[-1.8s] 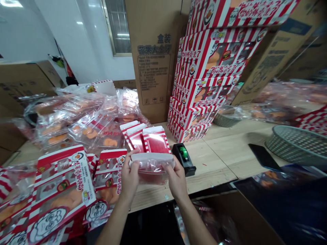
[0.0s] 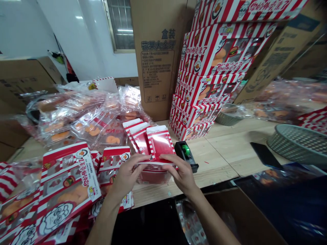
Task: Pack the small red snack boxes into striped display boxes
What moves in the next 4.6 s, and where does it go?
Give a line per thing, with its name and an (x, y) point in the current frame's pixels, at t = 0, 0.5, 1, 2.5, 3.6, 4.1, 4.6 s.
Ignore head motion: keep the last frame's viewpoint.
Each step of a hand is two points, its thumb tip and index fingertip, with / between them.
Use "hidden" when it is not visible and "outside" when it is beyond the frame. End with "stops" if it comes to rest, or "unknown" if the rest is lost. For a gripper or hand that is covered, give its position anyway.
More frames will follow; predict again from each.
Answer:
red striped snack box: (154, 171) (153, 171) (152, 173) (160, 182) (158, 190) (168, 204) (222, 164)
red striped snack box: (160, 143) (160, 143) (160, 143) (160, 143) (160, 143) (160, 143) (167, 154)
left hand: (145, 162)/(150, 156) (145, 161)/(153, 160) (141, 162)/(144, 159) (151, 179)/(154, 177) (154, 186)/(160, 178) (163, 157)/(165, 156) (168, 136)/(163, 131)
right hand: (164, 164)/(160, 155) (166, 161)/(161, 155) (163, 164)/(162, 164) (194, 157)/(193, 161) (165, 179)/(187, 166) (192, 207)/(192, 196) (246, 186)/(243, 175)

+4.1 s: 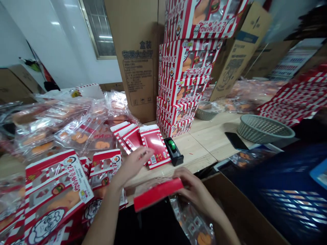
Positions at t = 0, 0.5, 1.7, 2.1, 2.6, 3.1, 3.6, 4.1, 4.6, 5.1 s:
red striped snack box: (158, 191) (205, 153) (199, 150) stops
red striped snack box: (155, 146) (156, 150) (153, 159) (147, 163) (145, 166) (146, 167) (145, 167) (147, 167) (154, 163) (157, 164)
left hand: (150, 152)/(152, 151) (155, 135)/(151, 131) (152, 161)/(155, 157) (135, 158)/(139, 150) (136, 165)/(141, 164) (137, 159)/(141, 157) (142, 165)/(143, 158) (142, 167)/(145, 162) (148, 167)/(150, 162) (150, 165)/(152, 163)
right hand: (176, 187)/(175, 179) (222, 168)/(219, 159) (165, 157)/(161, 151) (164, 155)/(164, 146) (159, 159)/(160, 159) (156, 158)/(155, 156) (157, 167)/(149, 160) (180, 149)/(177, 150) (181, 158)/(180, 162) (168, 163)/(177, 150)

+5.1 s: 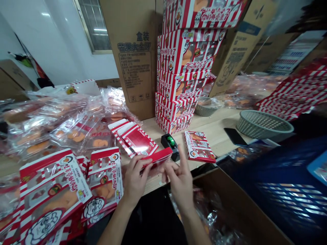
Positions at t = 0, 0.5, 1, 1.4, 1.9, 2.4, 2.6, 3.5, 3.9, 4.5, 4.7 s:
red striped snack box: (156, 163) (158, 163) (206, 141) (202, 143) stops
red striped snack box: (139, 141) (139, 141) (142, 143) (141, 144) (148, 157) (140, 162) (140, 161) (139, 168) (139, 168) (142, 167) (143, 168)
left hand: (149, 164)/(151, 161) (152, 169)/(160, 162) (138, 133)/(127, 128) (134, 130)/(132, 131) (142, 157)/(147, 156) (118, 148)/(128, 143) (122, 156)/(130, 149) (130, 163)/(133, 158) (128, 164)/(131, 162) (134, 165)/(138, 162) (135, 164)/(139, 160)
right hand: (168, 162)/(176, 147) (162, 162)/(169, 148) (223, 157)/(224, 151) (211, 155)/(208, 149) (159, 153)/(161, 145) (155, 157)/(151, 153) (155, 151)/(152, 152) (147, 157)/(147, 156) (149, 166)/(144, 162) (154, 167)/(148, 165) (165, 156)/(160, 153)

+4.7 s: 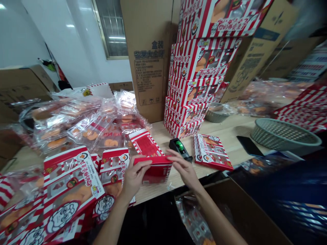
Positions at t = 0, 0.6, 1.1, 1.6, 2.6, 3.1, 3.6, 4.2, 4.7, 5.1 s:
red striped snack box: (154, 169) (157, 171) (170, 170) (170, 166) (213, 148) stops
red striped snack box: (146, 144) (146, 144) (146, 144) (146, 144) (151, 153) (154, 157) (155, 162) (155, 169) stops
left hand: (146, 165)/(150, 162) (146, 169)/(149, 164) (159, 171)/(161, 169) (162, 171)/(171, 163) unknown
right hand: (176, 160)/(170, 157) (190, 160)/(189, 163) (194, 170)/(193, 161) (173, 162)/(184, 152) (229, 165)/(223, 153) (191, 156)/(192, 144) (170, 159)/(163, 159) (163, 159)/(168, 158) (163, 159)/(162, 158) (165, 164)/(161, 163)

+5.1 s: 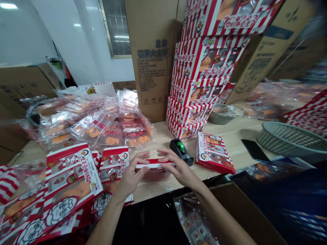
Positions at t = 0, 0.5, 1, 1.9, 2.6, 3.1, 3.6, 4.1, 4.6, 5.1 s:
red striped snack box: (154, 169) (153, 167) (152, 167) (157, 166) (161, 163) (164, 161) (165, 161) (170, 160) (168, 161) (220, 145)
left hand: (147, 165)/(148, 164) (145, 164)/(149, 159) (144, 163)/(142, 147) (151, 164)/(156, 161) (158, 157)/(161, 154) (154, 156)/(157, 154) (156, 157)/(157, 154) (162, 161)/(163, 158) (161, 160)/(167, 151) (182, 185)/(193, 178)
right hand: (164, 165)/(160, 163) (163, 159)/(160, 160) (145, 158)/(141, 159) (168, 162)/(163, 158) (170, 163)/(165, 159) (190, 154)/(191, 159) (190, 165)/(189, 169) (176, 161)/(173, 164) (169, 159)/(173, 169) (235, 154)/(235, 146)

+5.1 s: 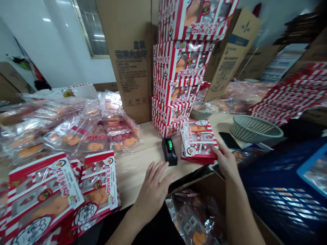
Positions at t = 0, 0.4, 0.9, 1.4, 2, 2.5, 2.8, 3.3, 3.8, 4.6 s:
red striped snack box: (97, 189) (97, 189) (101, 185) (128, 158) (136, 167) (131, 175) (131, 175) (129, 174) (135, 172) (142, 169)
left hand: (165, 182)/(175, 173) (111, 207)/(124, 195) (106, 210)/(104, 194) (126, 166)/(121, 157) (121, 162)/(125, 154) (124, 165)/(128, 164) (125, 169)/(130, 166) (121, 168)/(127, 164) (123, 170)/(128, 164) (134, 167)/(135, 164)
right hand: (211, 146)/(211, 140) (202, 143)/(206, 139) (109, 182)/(114, 177) (137, 187)/(135, 175) (150, 161)/(147, 163) (144, 163)/(146, 163) (140, 162)/(140, 160) (144, 168)/(140, 165) (165, 150)/(162, 150) (174, 162)/(171, 168)

